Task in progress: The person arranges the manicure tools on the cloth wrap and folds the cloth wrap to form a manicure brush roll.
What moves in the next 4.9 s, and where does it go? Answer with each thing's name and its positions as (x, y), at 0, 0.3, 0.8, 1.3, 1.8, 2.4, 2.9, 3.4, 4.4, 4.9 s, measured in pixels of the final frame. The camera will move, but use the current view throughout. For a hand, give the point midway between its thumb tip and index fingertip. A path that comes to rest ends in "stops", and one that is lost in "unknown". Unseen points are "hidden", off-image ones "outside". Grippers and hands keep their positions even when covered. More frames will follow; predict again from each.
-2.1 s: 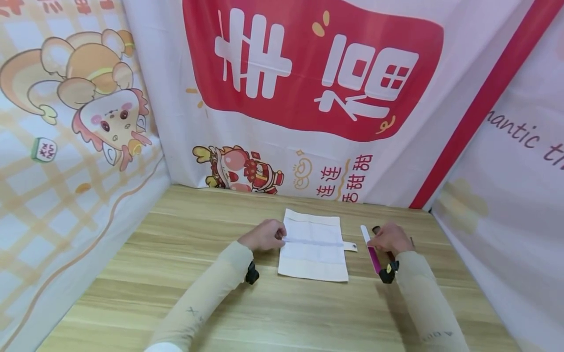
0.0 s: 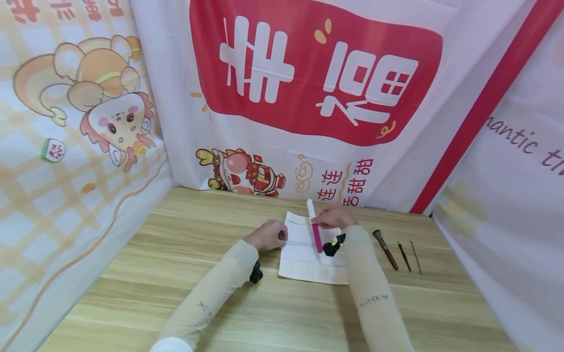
pink and white nail file: (315, 225) (299, 217) (297, 214) (294, 222) (294, 230) (293, 234) (291, 241) (291, 243) stops
left hand: (281, 242) (281, 241) (281, 241) (281, 242) (281, 253) (281, 261) stops
right hand: (310, 221) (296, 212) (295, 210) (292, 219) (293, 226) (291, 229) (291, 232) (291, 226) (290, 232) (290, 233)

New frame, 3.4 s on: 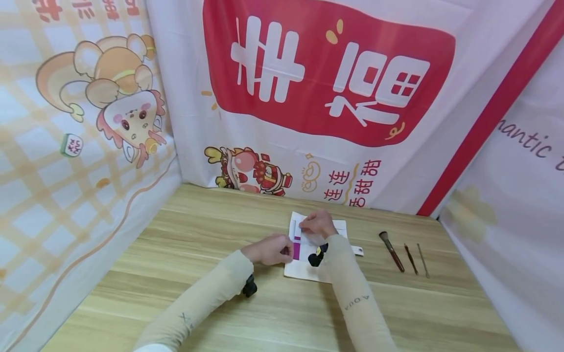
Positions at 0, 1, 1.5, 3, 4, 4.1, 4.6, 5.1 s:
large fluffy brush with dark red handle: (392, 251) (392, 251) (392, 251) (392, 251) (392, 250) (392, 250) (371, 238) (326, 224)
left hand: (287, 259) (286, 259) (286, 259) (300, 240) stops
right hand: (297, 225) (297, 231) (296, 232) (389, 239) (385, 247) (385, 246) (363, 235) (319, 221)

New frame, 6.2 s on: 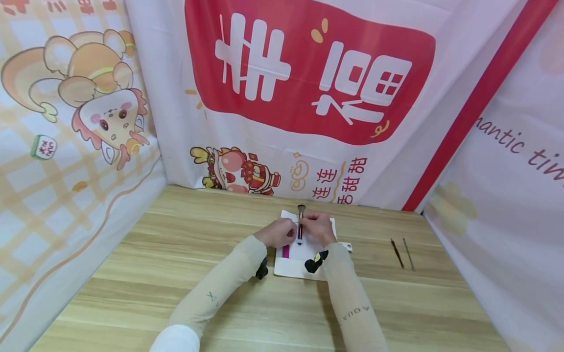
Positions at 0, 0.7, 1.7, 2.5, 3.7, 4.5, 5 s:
large fluffy brush with dark red handle: (300, 225) (301, 233) (300, 234) (299, 236) (301, 244) (301, 251) (301, 251)
left hand: (288, 238) (289, 240) (290, 260) (290, 260) (290, 257) (295, 249) (301, 241)
right hand: (296, 220) (297, 229) (296, 222) (293, 223) (298, 232) (335, 231) (381, 241)

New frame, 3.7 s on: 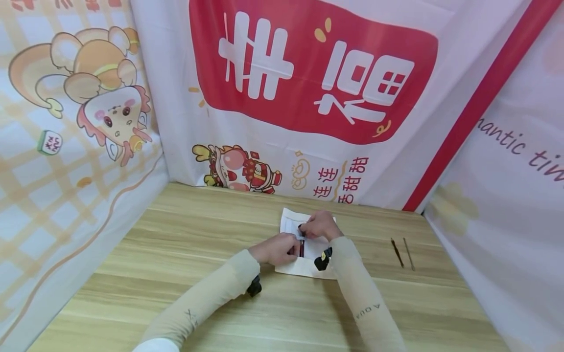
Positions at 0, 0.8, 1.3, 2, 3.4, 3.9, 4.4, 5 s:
thin dark nail brush: (397, 253) (397, 253) (397, 253) (396, 252) (364, 240) (334, 229) (315, 222) (310, 225)
left hand: (291, 255) (296, 248) (301, 239) stops
right hand: (299, 230) (335, 230) (381, 241) (393, 249) (358, 239) (329, 227) (312, 219) (306, 223)

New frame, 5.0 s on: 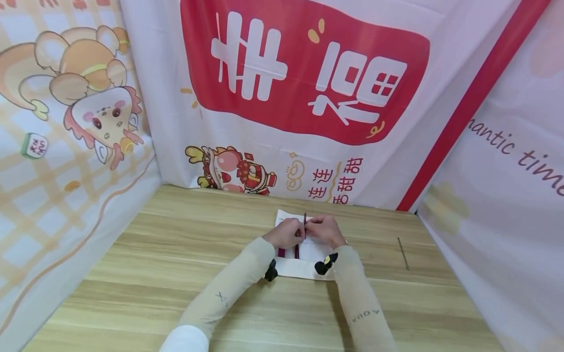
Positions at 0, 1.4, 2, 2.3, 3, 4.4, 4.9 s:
thin dark nail brush: (305, 226) (304, 236) (306, 243) (305, 246) (306, 253) stops
right hand: (301, 225) (301, 225) (302, 231) (301, 232) (322, 228) (398, 250) (396, 252)

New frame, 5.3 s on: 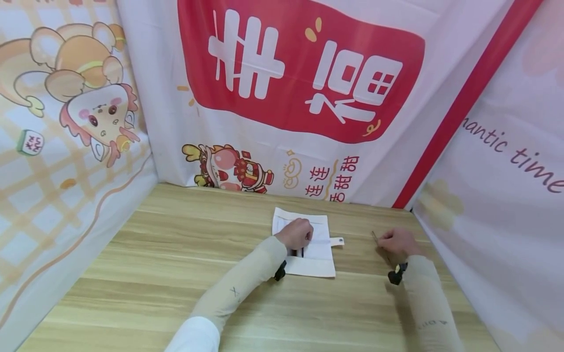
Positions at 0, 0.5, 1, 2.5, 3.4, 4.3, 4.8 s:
slim metal cuticle pusher: (382, 246) (349, 232) (325, 225) (311, 232) (311, 236) (311, 242) (311, 242)
left hand: (304, 241) (305, 240) (305, 239) (305, 239) (303, 241) (300, 236) (280, 222)
right hand: (375, 244) (342, 228) (318, 217) (309, 228) (308, 227) (310, 231) (322, 243)

